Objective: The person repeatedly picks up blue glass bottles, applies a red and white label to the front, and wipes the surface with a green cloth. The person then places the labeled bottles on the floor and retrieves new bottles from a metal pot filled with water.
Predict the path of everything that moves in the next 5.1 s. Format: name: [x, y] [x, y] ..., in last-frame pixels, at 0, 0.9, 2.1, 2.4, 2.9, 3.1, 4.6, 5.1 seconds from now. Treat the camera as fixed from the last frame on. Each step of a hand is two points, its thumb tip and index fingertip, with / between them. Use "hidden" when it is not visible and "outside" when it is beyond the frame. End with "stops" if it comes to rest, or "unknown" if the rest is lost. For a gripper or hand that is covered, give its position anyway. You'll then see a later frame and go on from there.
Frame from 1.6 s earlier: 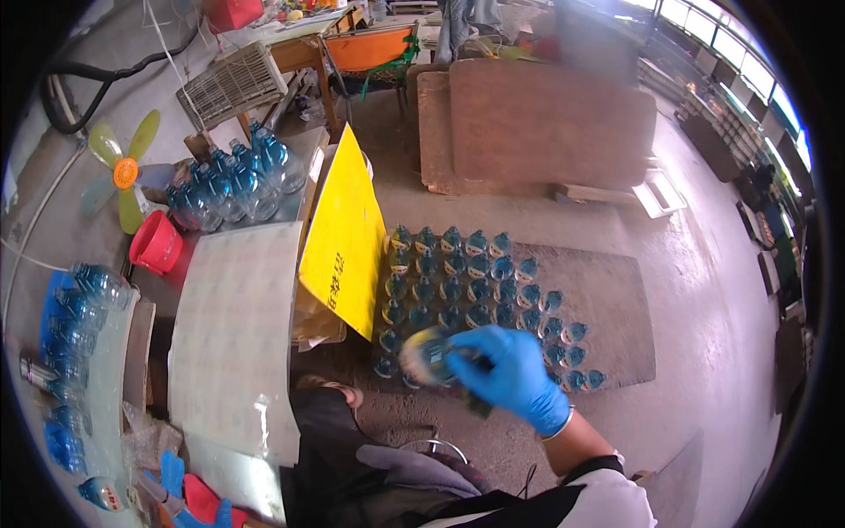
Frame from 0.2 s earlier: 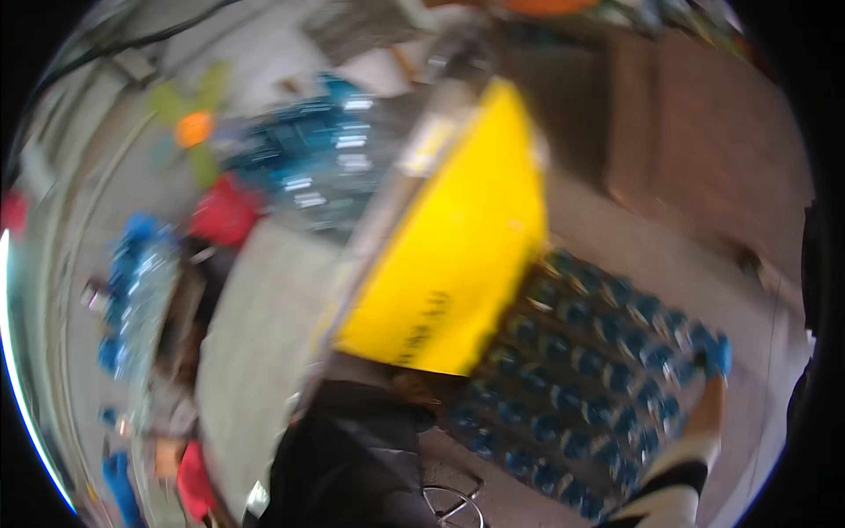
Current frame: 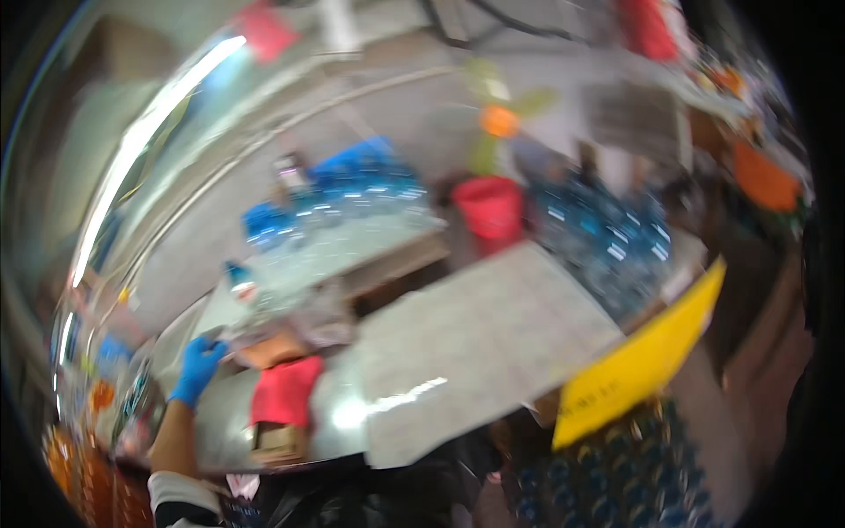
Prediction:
blue glass bottle: hidden [153, 419] [113, 383] [234, 378] [261, 374] [265, 372] [261, 364] [254, 362]
flat green scraper: hidden hidden [471, 426] [491, 417] [523, 403] [661, 321] hidden hidden
white translucent cover sheet: [475, 346] [475, 346] [475, 346] [459, 356] [495, 339] [584, 296] [517, 481] hidden
left hand: [218, 340]/[217, 340] [162, 423]/[154, 422] [114, 397]/[110, 375] [232, 386]/[229, 362] [258, 378]/[260, 366] [261, 379]/[264, 366] [251, 366]/[260, 355] [255, 385]/[249, 361]
right hand: [702, 457]/[698, 453] [613, 405]/[591, 419] [450, 423]/[463, 421] [424, 478]/[425, 449] [509, 367]/[509, 376] [647, 289]/[645, 300] [504, 486]/[505, 495] [524, 358]/[524, 359]

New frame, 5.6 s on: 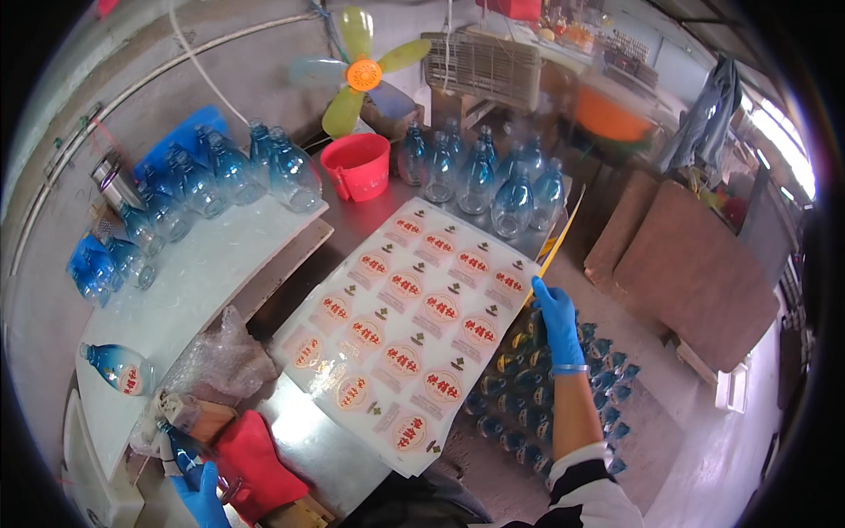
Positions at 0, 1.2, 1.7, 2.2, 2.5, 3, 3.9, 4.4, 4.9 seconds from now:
flat green scraper: hidden hidden [250, 478] [242, 471] [267, 481] [273, 505] [286, 483] stops
red and white label: [512, 282] [275, 457] [241, 460] [241, 455] [246, 453] [242, 464] [240, 447] [228, 438] [228, 440]
left hand: [209, 469]/[168, 442] [263, 487]/[192, 455] [235, 502]/[193, 449] [227, 490]/[195, 449] [197, 462]/[200, 439] [190, 453]/[202, 438] [201, 477]/[198, 445] [222, 487]/[186, 448] [217, 491]/[187, 448]
right hand: [536, 282]/[533, 300] [266, 460]/[225, 461] [206, 462]/[212, 453] [192, 445]/[209, 432] [225, 466]/[239, 448] [236, 491]/[251, 464] [237, 452]/[248, 451] [241, 469]/[244, 455] [241, 471]/[244, 458]

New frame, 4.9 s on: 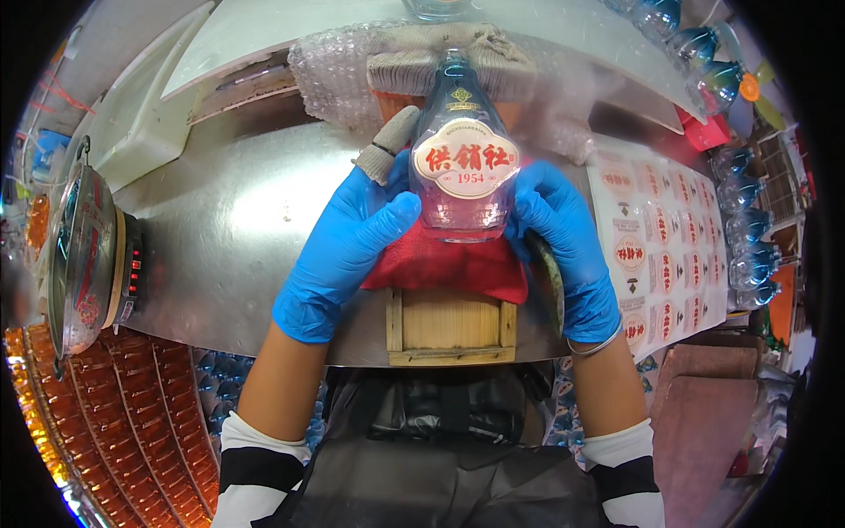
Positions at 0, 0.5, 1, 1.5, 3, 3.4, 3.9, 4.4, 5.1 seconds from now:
flat green scraper: [548, 277] [540, 286] [554, 232] [534, 273] [530, 278] [585, 281] [561, 320] [632, 348] [659, 358]
red and white label: [466, 160] [464, 157] [464, 162] [469, 164] [480, 164] [474, 166] [542, 277] hidden hidden
left hand: [432, 206]/[408, 116] [441, 225]/[411, 113] [440, 215]/[412, 120] [447, 217]/[413, 119] [463, 188]/[429, 117] [448, 222]/[408, 123] [507, 313]/[534, 283] [389, 274]/[421, 194] [298, 206]/[284, 150]
right hand: [499, 212]/[517, 202] [491, 212]/[511, 199] [580, 205]/[566, 203] [546, 251]/[548, 260] [528, 318]/[518, 313] [594, 213]/[578, 232] [545, 293]/[549, 260] [594, 320]/[586, 315] [692, 322]/[677, 318]

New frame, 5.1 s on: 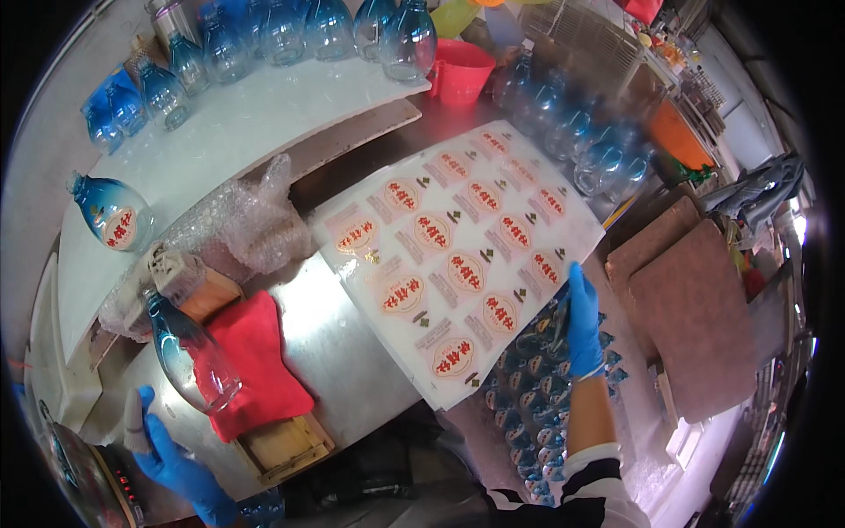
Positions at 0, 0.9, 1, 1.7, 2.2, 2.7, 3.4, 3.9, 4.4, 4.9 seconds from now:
blue glass bottle: [191, 354] [201, 343] [207, 341] [202, 346] [196, 352] [208, 351] [206, 341] stops
flat green scraper: [562, 321] [412, 390] [364, 398] [242, 387] [271, 370] [283, 428] [290, 405] [294, 408] [294, 401] [278, 390]
red and white label: [545, 269] [324, 329] [308, 350] [239, 363] [244, 355] [247, 348] [234, 320] [228, 317] [225, 319] [228, 324]
left hand: [153, 420]/[132, 392] [237, 381]/[194, 347] [249, 384]/[184, 338] [256, 398]/[174, 331] [210, 393]/[181, 329] [181, 329]/[197, 308] [202, 382]/[182, 327] [203, 383]/[185, 330] [211, 390]/[182, 332] [214, 391]/[183, 336]
right hand: [573, 266]/[560, 270] [339, 347]/[336, 313] [294, 369]/[287, 338] [203, 372]/[195, 351] [211, 316]/[231, 303] [241, 382]/[259, 369] [235, 360]/[249, 349] [237, 362]/[247, 350] [248, 339]/[254, 345] [275, 372]/[290, 371]

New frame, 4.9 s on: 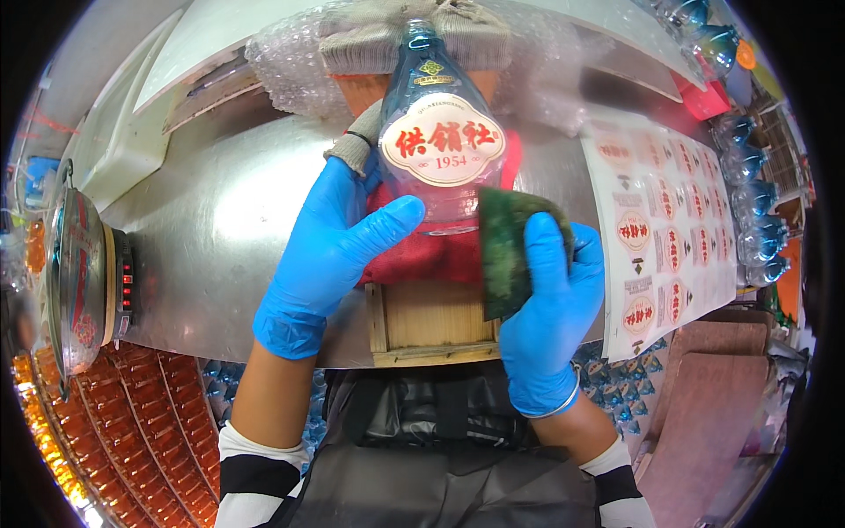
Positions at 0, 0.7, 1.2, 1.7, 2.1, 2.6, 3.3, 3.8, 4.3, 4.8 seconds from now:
flat green scraper: [515, 251] [440, 251] [525, 211] [525, 244] [511, 268] [479, 248] [443, 7] [474, 182] [567, 281] [526, 285]
red and white label: [442, 140] [448, 143] [451, 146] [439, 157] [448, 155] [446, 162] [455, 173] [448, 151] [439, 144] [436, 148]
left hand: [420, 206]/[386, 114] [414, 147]/[408, 93] [431, 189]/[404, 94] [414, 214]/[387, 103] [400, 98]/[415, 94] [463, 90]/[465, 102] [386, 89]/[440, 106] [462, 239]/[367, 106] [443, 235]/[369, 104] [411, 208]/[380, 123]
right hand: [540, 226]/[545, 235] [464, 307]/[414, 293] [535, 247]/[527, 249] [552, 266]/[527, 276] [536, 295]/[502, 305] [508, 284]/[463, 285] [436, 16]/outside [508, 197]/[479, 186] [528, 183]/[526, 203] [481, 188]/[494, 206]

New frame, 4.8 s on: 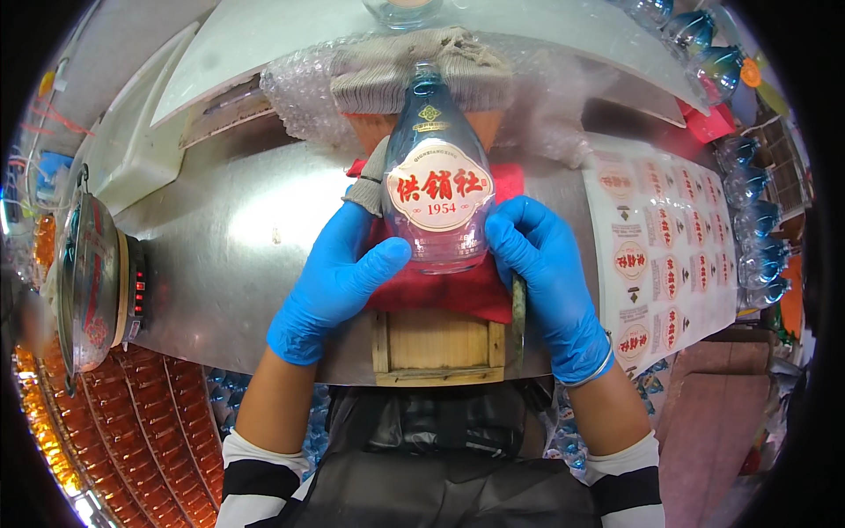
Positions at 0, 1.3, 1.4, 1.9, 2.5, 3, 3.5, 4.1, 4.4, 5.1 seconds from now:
flat green scraper: [519, 317] [544, 272] [551, 269] [537, 273] [537, 280] [545, 277] [548, 275] [523, 240] [545, 216] [523, 179]
red and white label: [440, 186] [453, 206] [456, 209] [457, 211] [458, 209] [446, 209] [437, 197] [450, 205] [443, 199] [435, 197]
left hand: [414, 245]/[388, 157] [411, 200]/[411, 144] [408, 199]/[413, 145] [411, 191]/[417, 148] [414, 207]/[414, 142] [406, 205]/[410, 143] [420, 250]/[371, 142] [467, 289]/[408, 166] [465, 286]/[386, 163] [469, 286]/[373, 166]
right hand: [480, 226]/[493, 241] [481, 202]/[513, 198] [484, 202]/[514, 201] [477, 192]/[500, 200] [480, 203]/[502, 203] [482, 197]/[498, 204] [542, 164]/[524, 193] [518, 219]/[535, 237] [558, 193]/[557, 195] [530, 166]/[539, 159]

